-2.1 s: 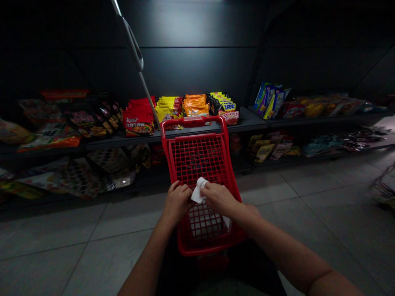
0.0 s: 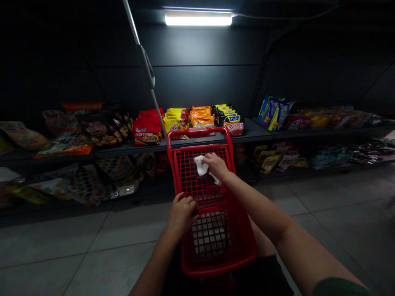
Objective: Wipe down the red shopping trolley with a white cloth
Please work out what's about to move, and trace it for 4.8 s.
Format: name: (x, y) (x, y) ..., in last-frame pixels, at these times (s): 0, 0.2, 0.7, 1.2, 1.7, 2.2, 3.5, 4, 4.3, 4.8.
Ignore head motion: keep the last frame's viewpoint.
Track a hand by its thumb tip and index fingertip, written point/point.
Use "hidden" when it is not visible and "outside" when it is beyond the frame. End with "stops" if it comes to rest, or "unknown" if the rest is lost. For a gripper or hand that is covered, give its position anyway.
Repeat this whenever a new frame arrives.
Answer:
red shopping trolley: (208, 200) (208, 199) (208, 200) (207, 200) (206, 196) (205, 193) (209, 199) (207, 204) (206, 207) (208, 209)
white cloth: (201, 165) (190, 154) (213, 146) (200, 152) (215, 243) (189, 265) (233, 186) (229, 192) (230, 201) (232, 209)
left hand: (196, 214)/(196, 212) (197, 214)/(196, 212) (196, 214)/(196, 212) (196, 214)/(196, 212) (195, 205)/(200, 203) (192, 204)/(198, 200) (196, 199)/(194, 186) (252, 248)/(244, 219) (255, 266)/(243, 222) (252, 292)/(245, 234)
right hand: (205, 165)/(202, 165) (194, 158)/(193, 156) (217, 151)/(213, 146) (206, 155)/(201, 152) (227, 231)/(223, 234) (198, 283)/(183, 272) (239, 194)/(232, 187) (237, 201)/(231, 196) (236, 208)/(231, 203) (240, 216)/(235, 212)

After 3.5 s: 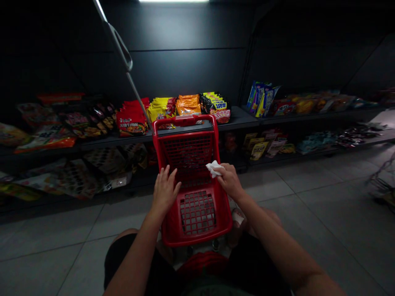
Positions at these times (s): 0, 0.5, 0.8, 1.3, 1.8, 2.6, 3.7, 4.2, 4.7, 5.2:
red shopping trolley: (191, 181) (188, 185) (187, 188) (188, 190) (201, 191) (202, 184) (210, 179) (208, 182) (199, 198) (175, 200)
white cloth: (214, 169) (209, 173) (210, 182) (212, 188) (229, 178) (213, 195) (187, 203) (192, 209) (222, 200) (204, 196)
left hand: (179, 182)/(177, 170) (226, 219)/(222, 196) (229, 234)/(222, 200) (223, 253)/(222, 209) (216, 268)/(224, 216) (181, 255)/(200, 224) (180, 217)/(180, 218) (182, 224)/(188, 218) (184, 264)/(192, 240) (180, 248)/(183, 230)
right hand: (219, 175)/(214, 169) (217, 181)/(211, 177) (216, 188)/(211, 184) (218, 194)/(214, 191) (235, 185)/(232, 178) (220, 206)/(218, 199) (199, 211)/(191, 207) (208, 214)/(198, 209) (228, 211)/(227, 205) (200, 211)/(203, 197)

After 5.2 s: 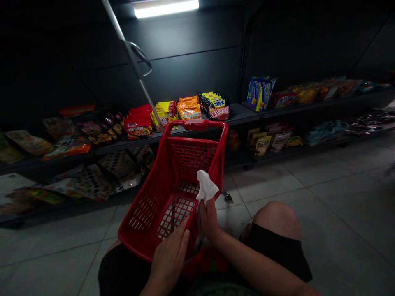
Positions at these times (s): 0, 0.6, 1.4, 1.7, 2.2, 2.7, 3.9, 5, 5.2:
red shopping trolley: (179, 191) (172, 181) (175, 180) (183, 177) (190, 172) (188, 171) (186, 171) (188, 170) (191, 170)
white cloth: (206, 187) (206, 196) (205, 173) (214, 182) (218, 167) (215, 163) (209, 139) (216, 153) (218, 160)
left hand: (185, 233)/(188, 219) (199, 200)/(195, 189) (204, 198)/(198, 187) (213, 197)/(207, 186) (217, 183)/(210, 173) (213, 179)/(208, 169) (219, 181)/(213, 166) stops
right hand: (203, 201)/(204, 187) (203, 203)/(202, 192) (205, 180)/(204, 173) (215, 195)/(214, 186) (218, 175)/(216, 169) (215, 167)/(212, 163) (210, 147)/(208, 139) (216, 160)/(214, 156) (216, 161)/(214, 156)

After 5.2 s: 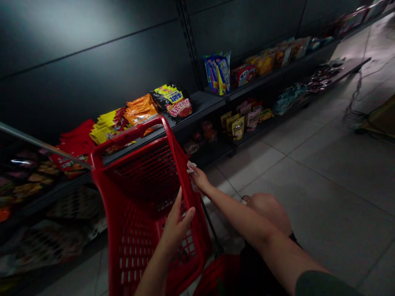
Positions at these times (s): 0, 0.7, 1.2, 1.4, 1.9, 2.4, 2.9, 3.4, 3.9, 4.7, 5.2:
red shopping trolley: (151, 206) (156, 204) (153, 204) (156, 204) (157, 204) (156, 201) (156, 195) (153, 198) stops
white cloth: (191, 168) (191, 186) (187, 186) (187, 160) (198, 172) (191, 179) (198, 214) (207, 252) (206, 261) (194, 191) (193, 191)
left hand: (192, 206)/(182, 187) (192, 208)/(179, 187) (190, 215)/(178, 193) (192, 219)/(181, 195) (193, 214)/(181, 192) (193, 211)/(179, 190) (190, 212)/(179, 190) (189, 211)/(177, 189) stops
right hand: (189, 170)/(186, 164) (190, 191)/(189, 191) (187, 190)/(185, 191) (190, 167)/(187, 161) (197, 175)/(196, 172) (193, 190)/(191, 182) (200, 224)/(199, 218) (211, 258)/(204, 251) (210, 267)/(203, 263) (196, 201)/(192, 192) (193, 196)/(193, 189)

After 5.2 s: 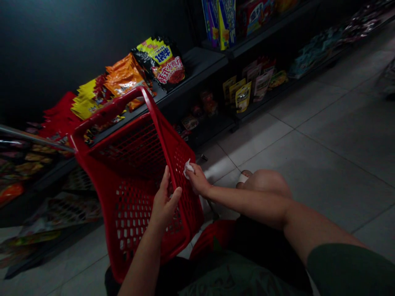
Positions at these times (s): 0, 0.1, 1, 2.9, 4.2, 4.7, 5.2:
red shopping trolley: (139, 178) (139, 180) (141, 181) (138, 188) (129, 191) (131, 187) (134, 190)
white cloth: (188, 169) (186, 176) (176, 161) hidden (195, 213) (200, 196) (202, 193)
left hand: (179, 187)/(166, 167) (179, 188)/(167, 167) (180, 186)/(168, 166) (182, 197)/(168, 175) (174, 187)/(168, 169) (176, 187)/(169, 169) unknown
right hand: (189, 174)/(188, 167) (185, 179)/(182, 170) (182, 171)/(178, 164) unknown

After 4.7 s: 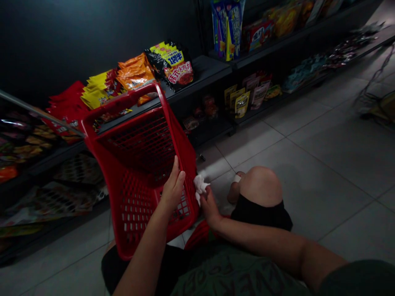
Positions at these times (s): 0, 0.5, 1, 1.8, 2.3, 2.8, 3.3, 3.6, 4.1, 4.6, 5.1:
red shopping trolley: (143, 169) (145, 171) (148, 174) (149, 178) (164, 168) (170, 177) (169, 174) (157, 179) (135, 181) (122, 177) (124, 176)
white cloth: (201, 187) (203, 185) (189, 151) (173, 154) (181, 135) (206, 171) (208, 151) (201, 146) (223, 155) (200, 149) (176, 162)
right hand: (199, 193)/(199, 184) (201, 190)/(199, 183) (187, 158)/(185, 148) (181, 154)/(169, 147) (191, 139)/(179, 134) (220, 180)/(203, 167) (219, 152)/(208, 141) (212, 148)/(199, 139) (227, 154)/(222, 149) (199, 155)/(194, 151) (174, 169)/(173, 167)

